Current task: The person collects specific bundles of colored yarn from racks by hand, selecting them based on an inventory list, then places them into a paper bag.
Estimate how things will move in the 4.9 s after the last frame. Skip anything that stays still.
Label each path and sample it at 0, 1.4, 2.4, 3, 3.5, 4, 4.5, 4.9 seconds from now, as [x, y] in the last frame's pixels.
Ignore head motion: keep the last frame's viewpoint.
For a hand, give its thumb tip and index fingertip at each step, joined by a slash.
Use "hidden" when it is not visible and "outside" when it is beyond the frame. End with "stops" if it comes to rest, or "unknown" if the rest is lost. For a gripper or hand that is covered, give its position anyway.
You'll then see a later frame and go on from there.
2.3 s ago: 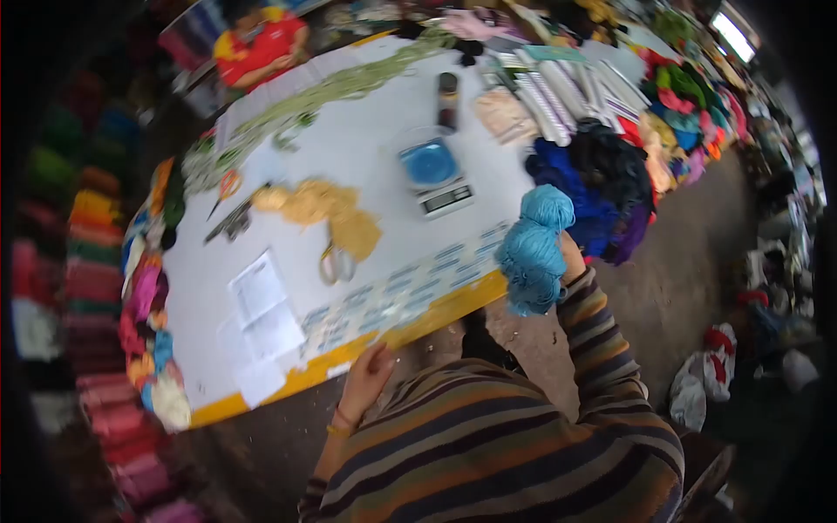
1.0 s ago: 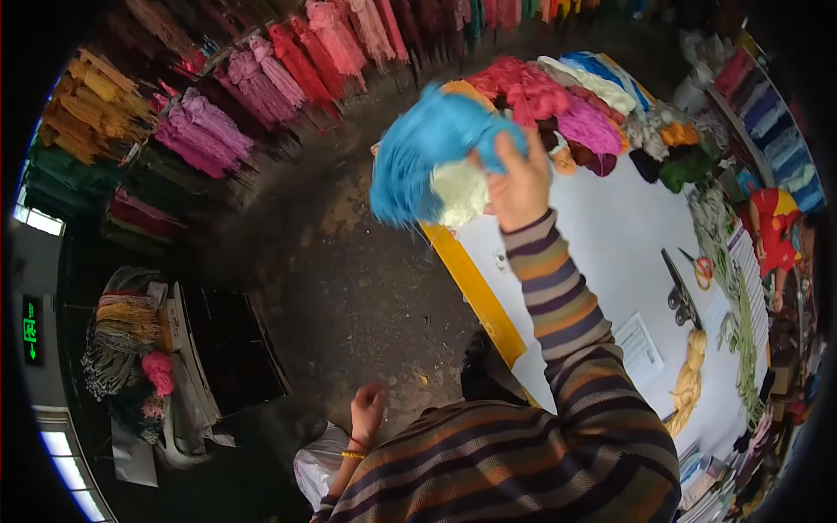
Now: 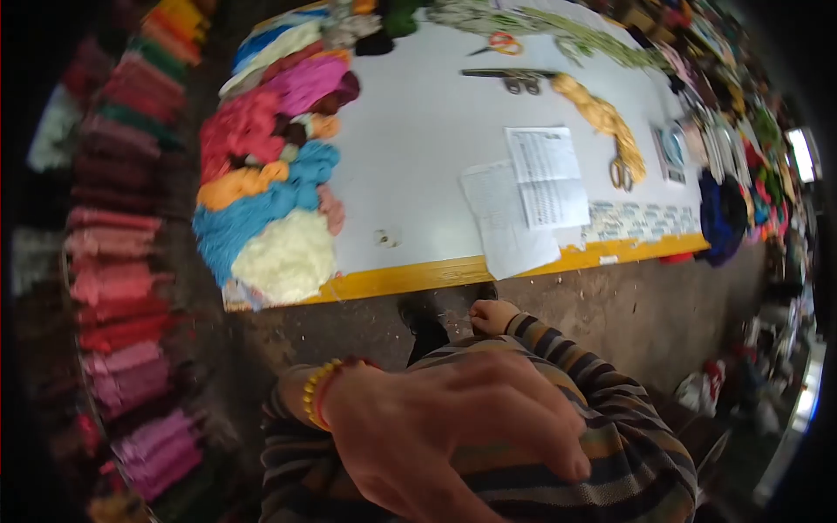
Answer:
printed sheet with color swatches: [548, 177] [537, 176] outside outside outside outside outside outside
left hand: outside [524, 199]/[519, 204] outside outside outside outside outside outside
right hand: [474, 319]/[476, 314] [573, 195]/[573, 205] outside/[344, 521] outside outside outside outside outside

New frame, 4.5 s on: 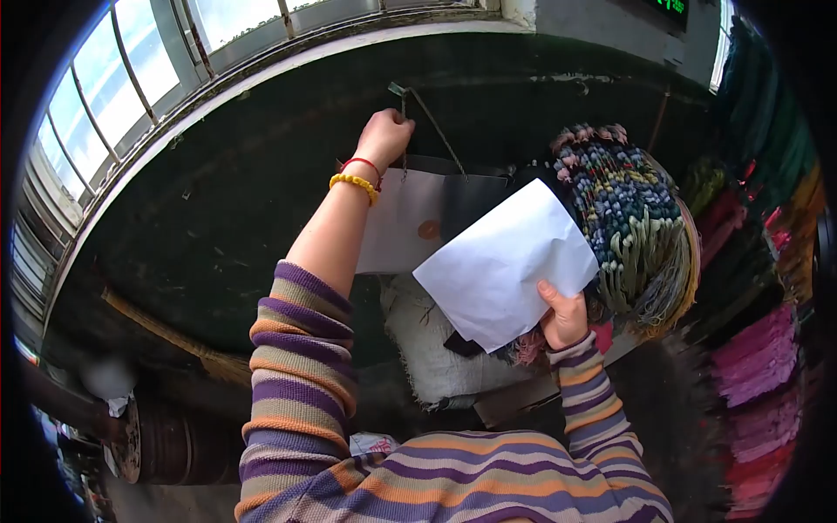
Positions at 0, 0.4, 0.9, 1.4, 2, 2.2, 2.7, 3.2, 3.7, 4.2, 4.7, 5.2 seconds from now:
printed sheet with color swatches: [506, 265] [513, 260] [575, 155] [396, 163] [402, 225] [411, 160] [411, 160] [411, 160] [411, 160] hidden hidden hidden
paper bag with rope handles: [418, 220] [418, 211] [405, 223] [372, 241] [352, 243] [363, 220] [390, 215] [473, 252] [473, 252] hidden hidden hidden
left hand: [408, 121]/[401, 127] [383, 86]/[382, 90] [352, 139]/[354, 135] [326, 260]/[321, 250] [347, 156]/[346, 152] [365, 110]/[363, 113] [388, 96]/[376, 98] [487, 296]/[499, 281] unknown
right hand: [541, 284]/[549, 253] [545, 275]/[552, 247] [603, 185]/[611, 157] [413, 159]/[404, 152] [369, 198]/[367, 182] [403, 137]/[395, 155] [423, 104]/[424, 117] [541, 444]/[539, 444] outside unknown

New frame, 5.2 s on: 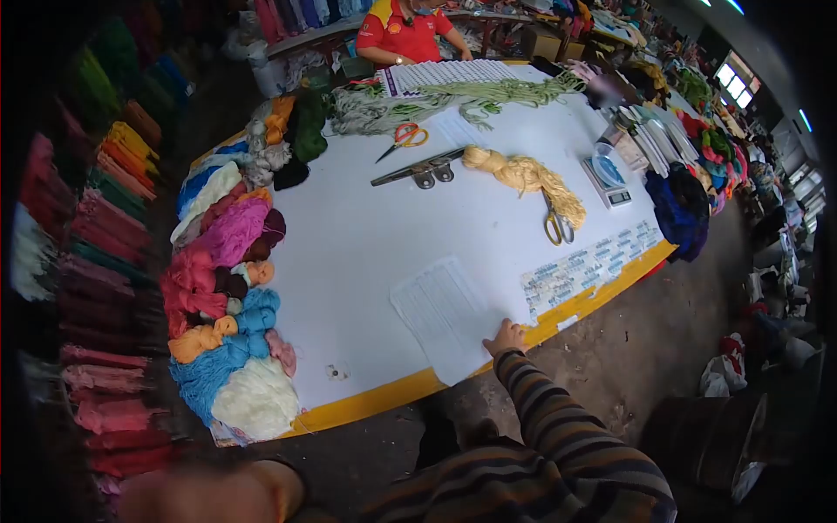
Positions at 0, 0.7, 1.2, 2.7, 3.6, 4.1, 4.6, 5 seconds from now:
creased inventory sheet: [447, 318] [465, 300] [464, 285] [441, 296] [358, 449] outside outside outside
golden yellow yarn bundle: [526, 175] [526, 175] [526, 175] [530, 184] [454, 283] [366, 334] [368, 357] [357, 357]
yellow and gray handled scissors: [556, 221] [556, 221] [553, 216] [467, 245] stops
left hand: [209, 498]/[194, 465] [437, 334]/[438, 336] [462, 310]/[457, 310] [449, 320]/[443, 322] [367, 488]/[358, 478] outside outside outside
right hand: [487, 342]/[508, 324] [505, 315]/[500, 313] [555, 228]/[560, 220] [511, 175]/[511, 163] [480, 237]/[441, 249] [367, 335]/[338, 344] [336, 332]/[324, 333] outside

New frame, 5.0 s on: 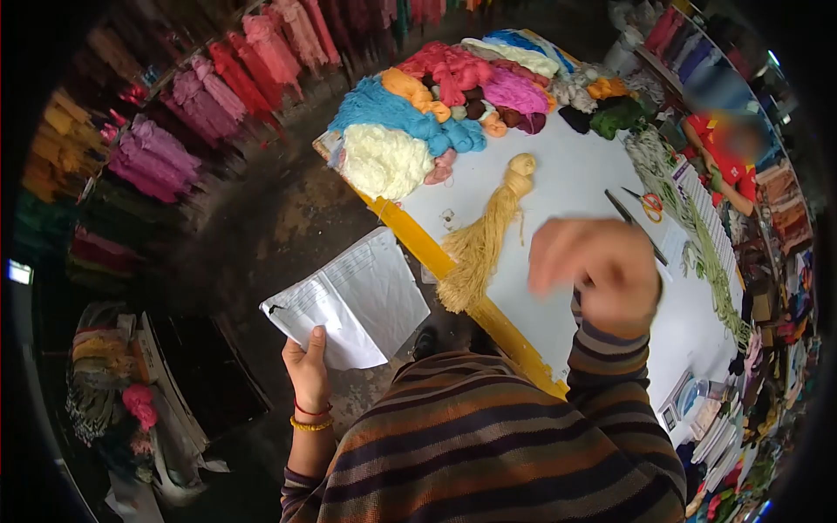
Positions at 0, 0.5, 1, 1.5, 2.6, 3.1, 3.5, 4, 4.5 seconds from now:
creased inventory sheet: [348, 303] [375, 290] [389, 279] [390, 271] [383, 279] [379, 276] [364, 217] [283, 169] [179, 173]
golden yellow yarn bundle: [489, 233] [489, 233] [489, 233] [489, 233] [489, 233] [489, 233] [493, 227] [478, 226] [277, 167]
left hand: [317, 329]/[319, 318] [332, 313]/[335, 300] [345, 293]/[350, 281] [350, 282]/[355, 271] [345, 288]/[350, 279] [345, 278]/[348, 271] [338, 219]/[338, 217] [263, 186]/[265, 179] [164, 191]/[166, 183]
right hand: [582, 290]/[552, 269] [598, 516]/[573, 508] outside outside [459, 247]/[437, 259] [434, 249]/[441, 256] [526, 169]/[528, 159] [488, 181]/[489, 171] [293, 149]/[290, 134]

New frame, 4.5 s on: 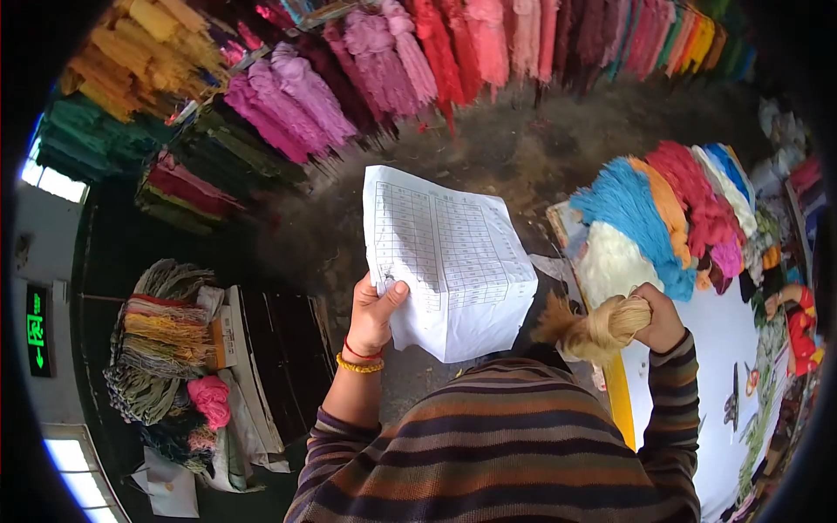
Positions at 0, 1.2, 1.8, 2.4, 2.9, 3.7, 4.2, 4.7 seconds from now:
creased inventory sheet: [447, 264] [324, 94] [291, 76] [307, 84] [312, 77] [324, 69] [328, 67] [300, 54]
golden yellow yarn bundle: [595, 327] outside outside hidden hidden hidden hidden hidden
left hand: [405, 284]/[409, 266] [305, 107]/[306, 102] [275, 84]/[275, 82] [301, 90]/[300, 89] [306, 82]/[304, 81] [318, 73]/[317, 73] [325, 71]/[324, 71] [291, 62]/[288, 63]
right hand: [629, 327]/[634, 304] outside outside outside outside outside outside outside

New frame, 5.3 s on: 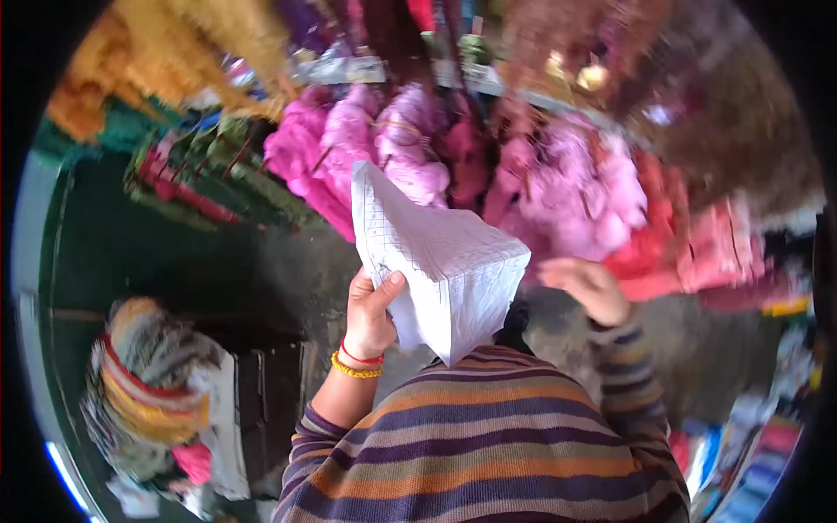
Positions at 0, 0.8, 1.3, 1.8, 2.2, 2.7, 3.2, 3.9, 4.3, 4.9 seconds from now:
creased inventory sheet: [438, 268] [585, 499] outside outside outside outside outside outside outside outside
left hand: [398, 276]/[402, 258] [560, 491]/[569, 483] outside outside outside outside outside outside outside outside
right hand: [565, 275]/[552, 271] outside/[580, 513] unknown

